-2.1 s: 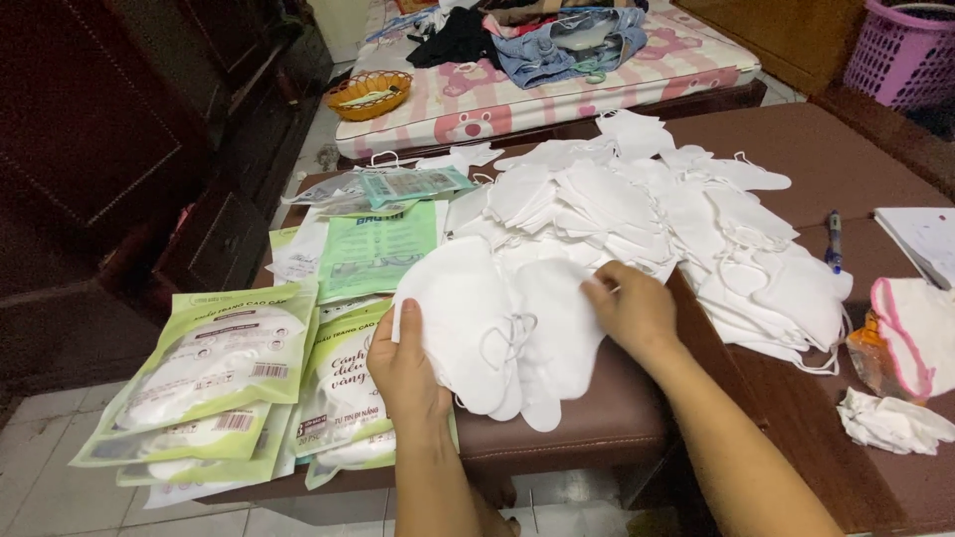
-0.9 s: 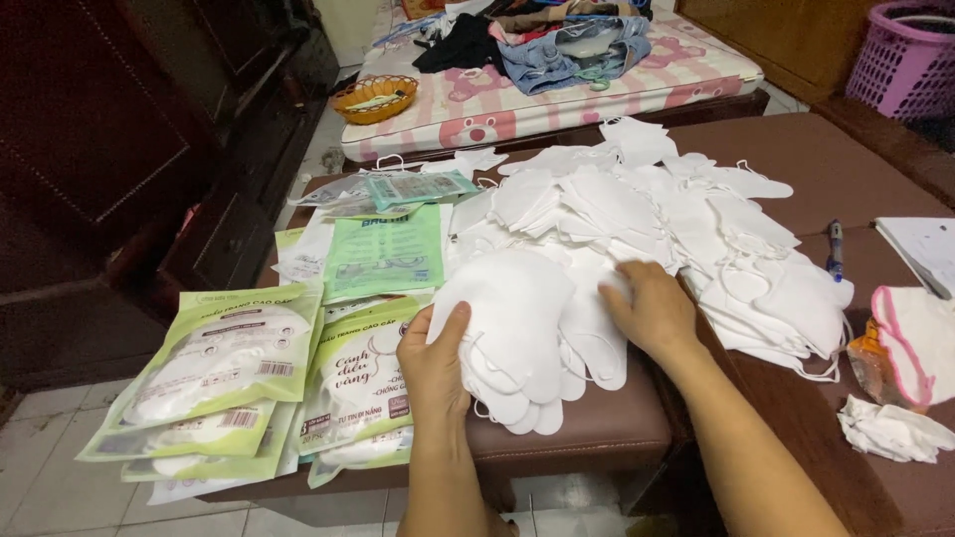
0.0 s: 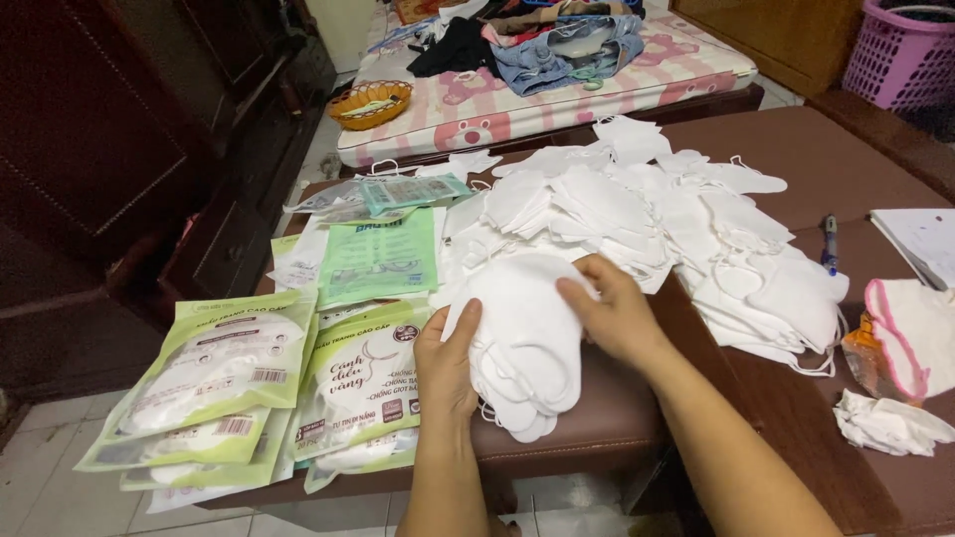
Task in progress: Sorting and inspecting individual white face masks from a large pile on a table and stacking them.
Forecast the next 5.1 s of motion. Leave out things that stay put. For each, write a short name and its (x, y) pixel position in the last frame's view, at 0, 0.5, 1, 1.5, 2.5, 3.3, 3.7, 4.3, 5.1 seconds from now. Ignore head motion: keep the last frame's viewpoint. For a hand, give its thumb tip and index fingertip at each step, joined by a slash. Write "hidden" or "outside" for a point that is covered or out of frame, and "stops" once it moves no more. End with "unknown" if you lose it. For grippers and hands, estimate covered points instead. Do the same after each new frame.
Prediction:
stack of white face masks: (504, 355) (502, 344) (512, 336) (504, 351) (412, 311) (485, 336) (497, 344) (505, 367) (490, 344)
white face mask: (527, 321) (502, 314) (511, 311) hidden hidden hidden hidden hidden hidden
white face mask: hidden (574, 318) (614, 246) (525, 316) (394, 300) (475, 321) (492, 329) hidden hidden
white face mask: hidden hidden hidden hidden hidden (578, 296) (579, 303) (512, 326) (487, 326)
left hand: (482, 300)/(475, 303) (467, 302)/(459, 304) (488, 311)/(479, 310) (474, 302)/(473, 302) (368, 313)/(369, 300) (443, 310)/(426, 293) (467, 324)/(466, 301) (468, 306)/(479, 307) (460, 326)/(465, 306)
right hand: (564, 281)/(565, 279) (580, 316)/(598, 285) (668, 232)/(671, 228) (562, 284)/(562, 281) (502, 369)/(524, 294) (596, 299)/(613, 277) (615, 293)/(623, 282) (551, 293)/(552, 285) (598, 289)/(613, 253)

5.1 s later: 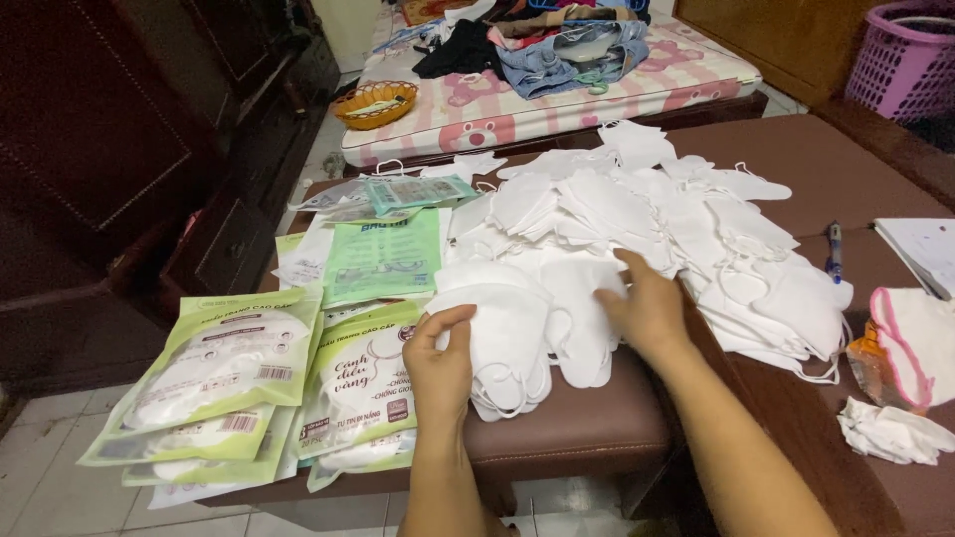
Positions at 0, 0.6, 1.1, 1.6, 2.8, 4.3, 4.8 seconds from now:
stack of white face masks: (495, 343) (501, 364) (506, 347) (516, 343) (510, 343) (505, 339) (509, 347)
white face mask: (582, 310) (515, 331) (512, 326) (519, 320) hidden hidden hidden
white face mask: hidden hidden (584, 305) (590, 250) (513, 322) (507, 316) hidden
white face mask: hidden hidden hidden hidden (578, 310) (589, 274) (518, 309)
left hand: (466, 324)/(471, 305) (491, 317)/(488, 314) (486, 318)/(480, 311) (493, 319)/(487, 322) (478, 329)/(504, 310) (482, 324)/(494, 303) (476, 302)/(483, 297)
right hand: (603, 290)/(618, 255) (542, 307)/(544, 287) (598, 308)/(611, 278) (632, 252)/(636, 244) (601, 305)/(607, 286) (622, 264)/(625, 247) (560, 292)/(568, 270)

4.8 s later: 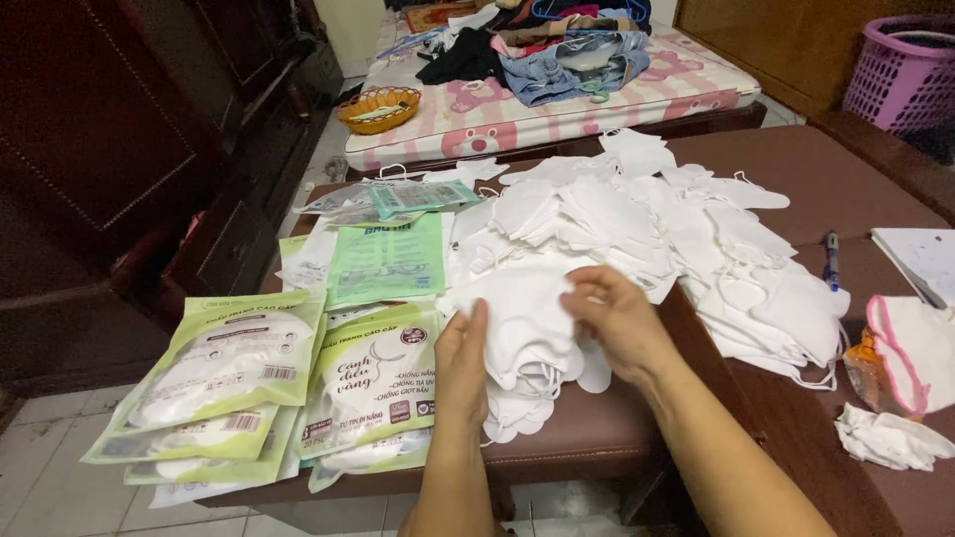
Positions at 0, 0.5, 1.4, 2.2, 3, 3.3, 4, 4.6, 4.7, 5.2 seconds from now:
stack of white face masks: (513, 351) (504, 342) (506, 348) (502, 334) (432, 311) (433, 312) (509, 339) (416, 306) (418, 307) (449, 317)
white face mask: (522, 313) (499, 312) hidden hidden hidden hidden hidden hidden hidden hidden
white face mask: hidden (578, 303) (556, 279) (501, 309) hidden hidden hidden hidden hidden hidden
white face mask: hidden hidden (592, 357) (605, 295) (429, 300) (430, 303) hidden hidden hidden hidden
white face mask: hidden hidden hidden hidden (519, 362) (515, 371) (523, 320) (410, 296) (411, 297) (445, 305)
white face mask: hidden hidden hidden hidden hidden hidden hidden (521, 342) (521, 335) (576, 291)
left hand: (482, 305)/(488, 300) (479, 326)/(453, 287) (462, 299)/(480, 296) (468, 324)/(479, 301) (385, 309)/(392, 311) (381, 309)/(391, 304) (503, 306)/(500, 311) (388, 303)/(380, 310) (393, 304)/(384, 306) (434, 304)/(417, 302)
right hand: (564, 297)/(572, 276) (591, 308)/(614, 283) (596, 277)/(600, 276) (638, 263)/(642, 254) (554, 319)/(551, 304) (524, 364)/(531, 336) (556, 303)/(556, 300) (526, 355)/(536, 311) (525, 355)/(543, 300) (592, 287)/(615, 244)

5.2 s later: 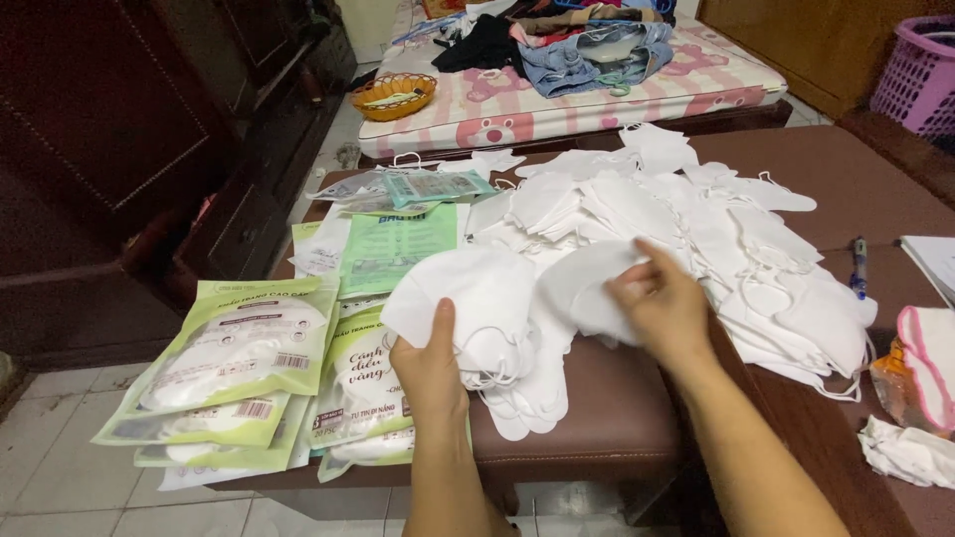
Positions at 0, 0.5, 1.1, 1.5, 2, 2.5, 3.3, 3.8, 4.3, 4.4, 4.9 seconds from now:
stack of white face masks: (463, 313) (502, 324) (438, 307) (467, 313) (480, 318) (509, 318) (519, 334) (480, 319) (474, 313) (482, 311) (468, 310)
white face mask: (594, 291) (524, 312) (438, 299) (469, 306) (483, 310) (509, 307) hidden hidden hidden hidden hidden
white face mask: hidden hidden (535, 333) (551, 328) (554, 326) (641, 255) (528, 322) (485, 314) (477, 310) (482, 303) (468, 303)
small bunch of white face masks: hidden hidden hidden hidden hidden hidden hidden (531, 374) (531, 374) (531, 374) (534, 348)
left hand: (448, 300)/(430, 297) (460, 288)/(473, 291) (396, 304)/(399, 302) (441, 292)/(435, 292) (455, 292)/(444, 291) (496, 303)/(479, 297) (521, 305)/(503, 291) (488, 298)/(475, 284) (453, 300)/(465, 283) (470, 300)/(437, 287) (441, 321)/(426, 296)
right hand: (611, 288)/(636, 244) (548, 317)/(551, 293) (548, 344)/(558, 296) (571, 322)/(569, 308) (555, 336)/(556, 319) (701, 247)/(706, 240) (567, 286)/(593, 264) (580, 280)/(574, 272) (540, 346)/(553, 290) stops

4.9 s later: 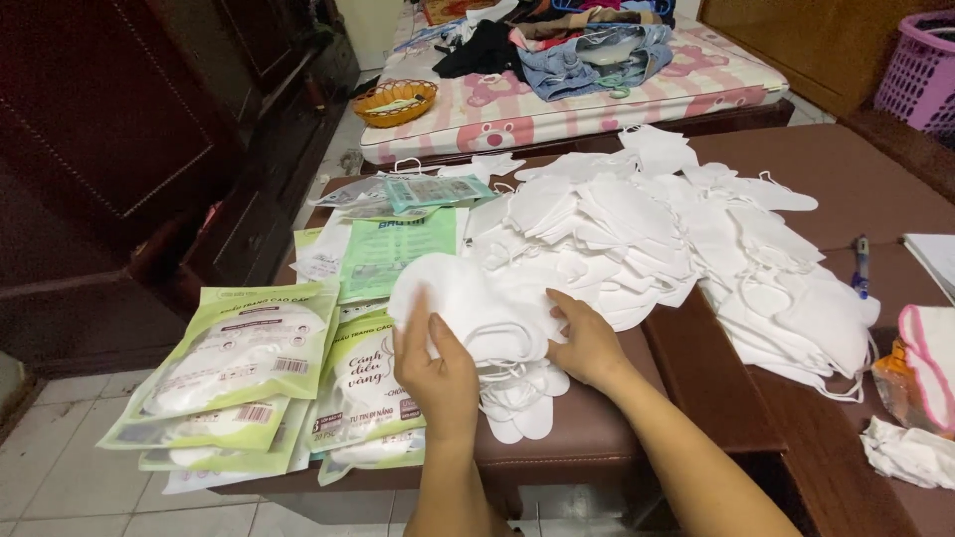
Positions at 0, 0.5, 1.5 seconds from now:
stack of white face masks: (466, 313) (457, 318) (536, 344)
small bunch of white face masks: (534, 351) (539, 344) (587, 299)
left hand: (439, 324)/(424, 300) (432, 325)/(435, 300) (492, 310)/(512, 303)
right hand: (541, 344)/(554, 297) (567, 311)/(574, 301) (622, 274)/(619, 256)

